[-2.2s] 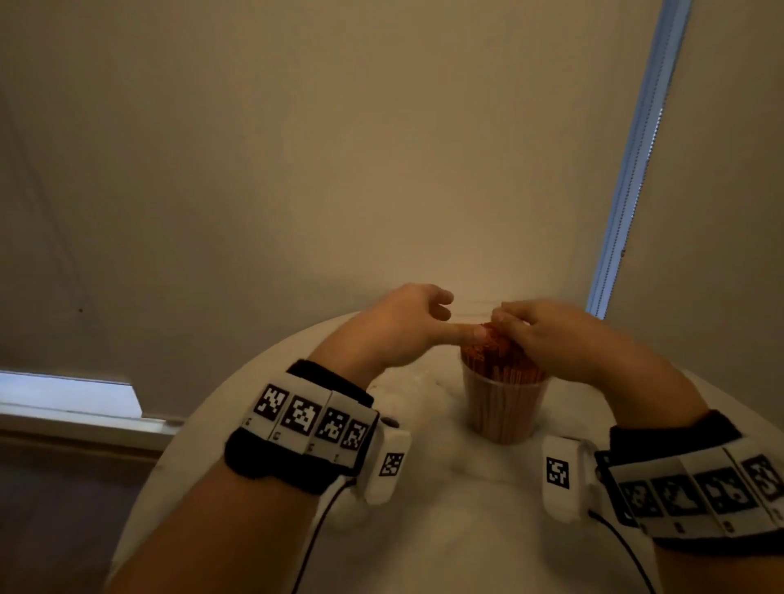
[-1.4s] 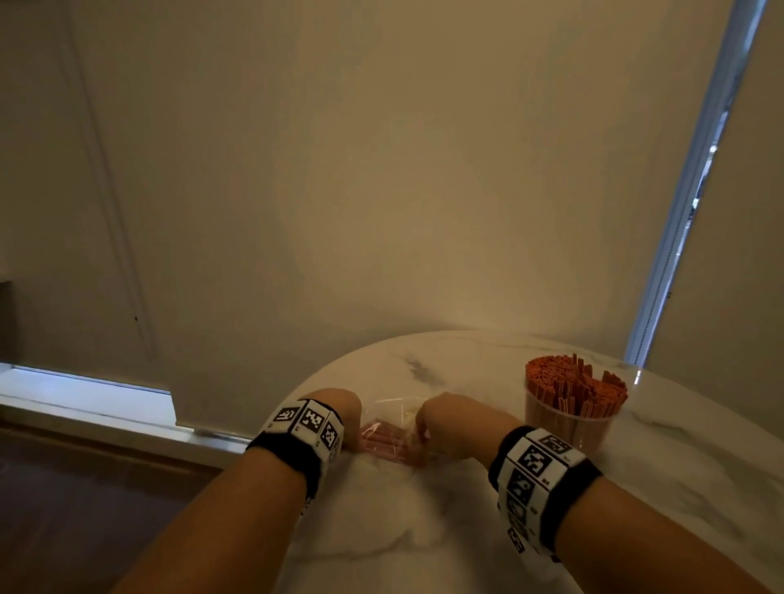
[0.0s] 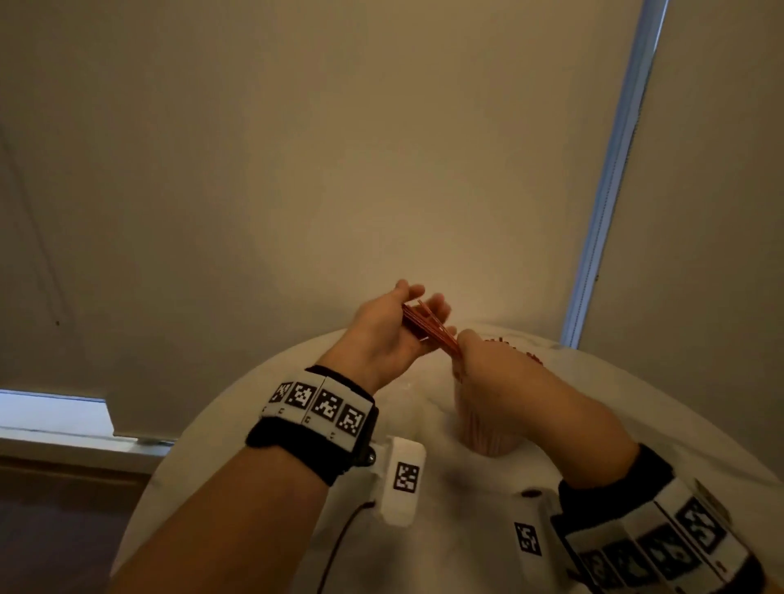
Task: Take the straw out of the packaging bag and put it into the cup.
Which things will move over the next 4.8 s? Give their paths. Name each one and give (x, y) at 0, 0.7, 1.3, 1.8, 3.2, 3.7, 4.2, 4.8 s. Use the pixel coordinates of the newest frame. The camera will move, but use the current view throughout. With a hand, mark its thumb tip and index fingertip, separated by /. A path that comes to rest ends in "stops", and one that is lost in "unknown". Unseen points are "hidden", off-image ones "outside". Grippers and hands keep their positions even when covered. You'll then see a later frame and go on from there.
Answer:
thick bunch of red straws: (434, 332) (475, 337) (487, 328) (506, 301) (509, 342) (505, 350) hidden hidden
left hand: (401, 279)/(427, 291) (468, 287)/(475, 316) (475, 290)/(465, 334) (468, 284)/(481, 321) (513, 402)/(473, 346) (511, 402)/(477, 348) (502, 401)/(470, 347) (498, 402)/(474, 349)
right hand: (456, 366)/(457, 364) (470, 349)/(488, 353) (475, 334)/(496, 328) (482, 284)/(482, 306) (482, 326)/(488, 329) (480, 314)/(478, 324) (477, 343)/(467, 344) (481, 351)/(464, 334)

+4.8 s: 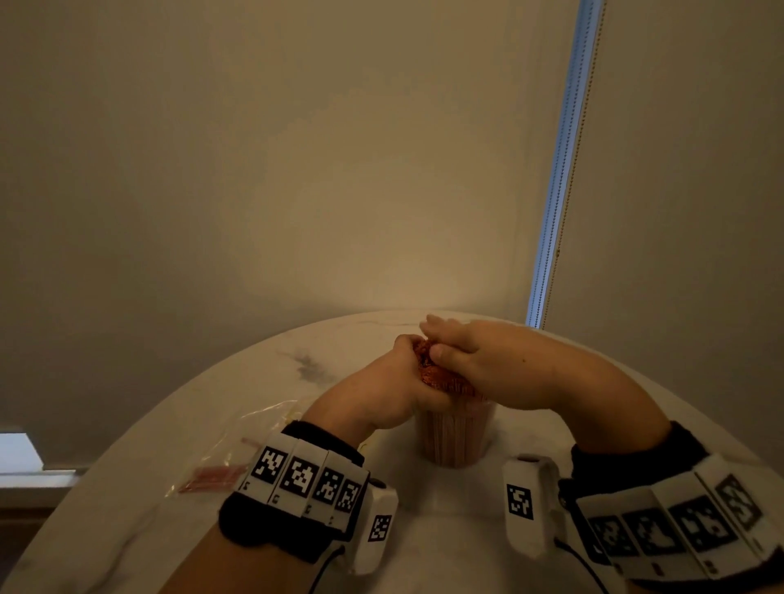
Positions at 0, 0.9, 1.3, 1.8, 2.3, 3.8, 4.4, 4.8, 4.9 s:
clear plastic packaging bag: (233, 449) (233, 449) (233, 449) (233, 449) (231, 461) (217, 466) (262, 430) stops
thin bunch of red straws: (214, 479) (214, 479) (214, 479) (214, 479) (214, 479) (236, 443) (368, 372) (417, 354) (451, 316)
left hand: (457, 408)/(428, 347) (472, 408)/(428, 346) (473, 405)/(413, 326) (272, 386)/(263, 389) (213, 500)/(195, 471) (216, 496)/(187, 475) (235, 486)/(192, 462) (414, 324)/(400, 371) (423, 312)/(408, 361)
right hand: (432, 353)/(414, 331) (424, 361)/(420, 349) (441, 347)/(426, 346) (357, 402)/(351, 409) (282, 483)/(300, 456) (308, 419)/(310, 420) (411, 371)/(412, 399) (420, 347)/(412, 355) (438, 318)/(435, 295)

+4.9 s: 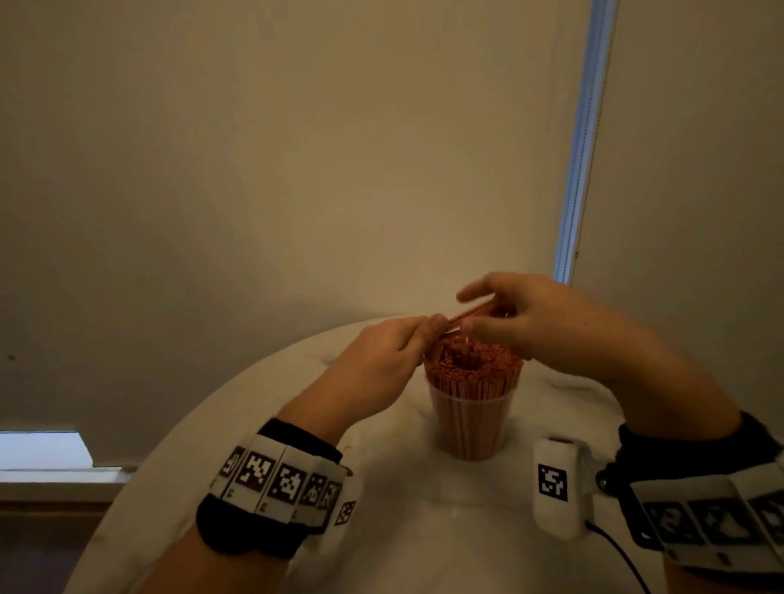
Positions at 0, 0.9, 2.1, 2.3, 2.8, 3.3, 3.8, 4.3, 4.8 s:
clear plastic packaging bag: (304, 421) (304, 421) (304, 421) (304, 421) (304, 421) (304, 421) (304, 421) (304, 421) (320, 474)
left hand: (443, 313)/(431, 359) (500, 411)/(454, 341) (491, 410)/(451, 339) (486, 409)/(445, 339) (491, 407)/(450, 341) (499, 413)/(444, 335) (493, 412)/(427, 322) (337, 361)/(328, 357) (306, 470)/(273, 442)
right hand: (457, 320)/(454, 298) (460, 312)/(463, 315) (455, 356)/(439, 353) (448, 362)/(425, 347) (457, 347)/(436, 347) (490, 368)/(486, 350) (454, 358)/(448, 347) (450, 339)/(443, 342) (369, 509)/(416, 516)

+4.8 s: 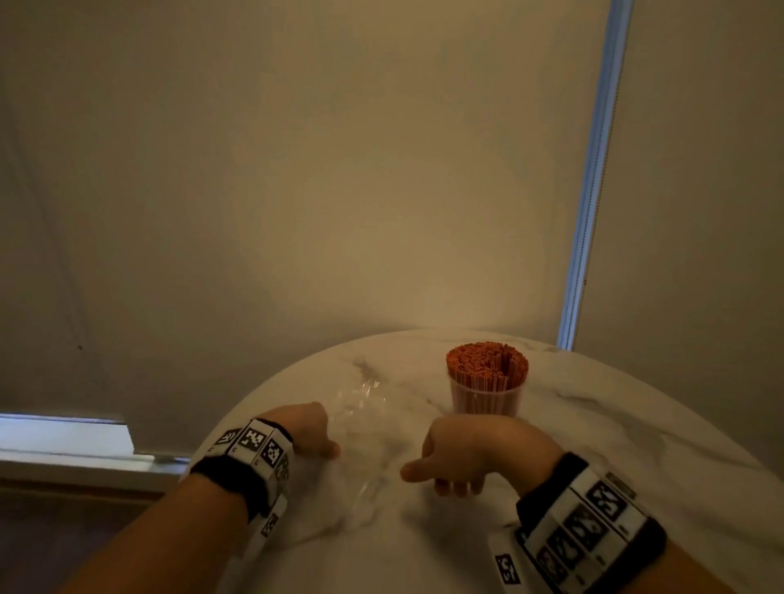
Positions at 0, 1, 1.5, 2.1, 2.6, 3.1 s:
clear plastic packaging bag: (365, 438) (332, 380) (311, 394) (317, 390) (368, 359) (381, 337)
left hand: (343, 447)/(315, 425) (296, 318)/(299, 359) (281, 359)/(269, 372) (320, 439)/(318, 399) (368, 387)/(364, 363) (383, 353)/(386, 352)
right hand: (400, 471)/(436, 485) (356, 407)/(376, 402) (378, 372)/(373, 411) (362, 411)/(405, 393) (361, 420)/(412, 385) (362, 423)/(413, 386)

